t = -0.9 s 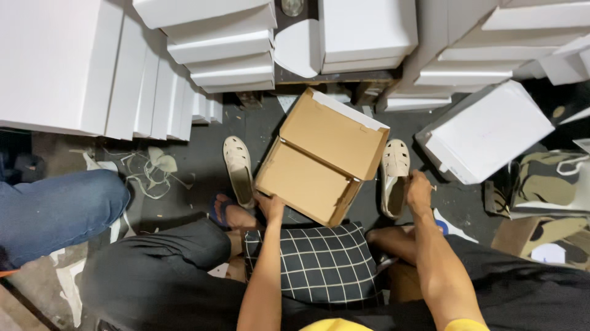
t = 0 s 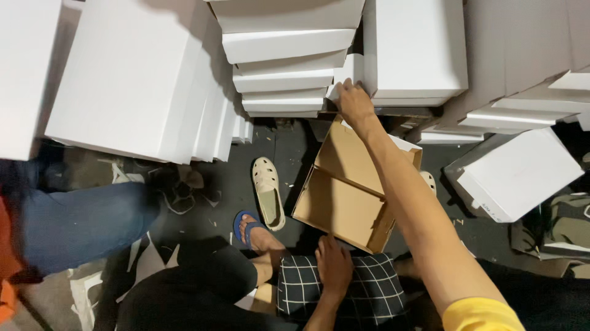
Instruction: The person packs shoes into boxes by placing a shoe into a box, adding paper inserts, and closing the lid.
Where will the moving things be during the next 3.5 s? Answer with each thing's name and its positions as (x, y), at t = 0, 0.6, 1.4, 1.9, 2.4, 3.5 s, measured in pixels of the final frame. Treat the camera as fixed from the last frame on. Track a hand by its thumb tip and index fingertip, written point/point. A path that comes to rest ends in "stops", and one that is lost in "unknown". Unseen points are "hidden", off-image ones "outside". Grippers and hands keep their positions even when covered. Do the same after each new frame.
grey-white paper shoe inserts: (347, 75) (350, 75) (346, 80) (336, 89) (367, 89) (331, 198)
left hand: (343, 252)/(333, 236) (343, 252)/(335, 235) (344, 251)/(338, 233) (341, 143)/(339, 106) (345, 136)/(337, 107) (337, 214)/(317, 176)
right hand: (332, 103)/(338, 86) (340, 98)/(340, 89) (347, 115)/(344, 102) (353, 110)/(348, 103) (389, 118)/(387, 124) (357, 225)/(346, 232)

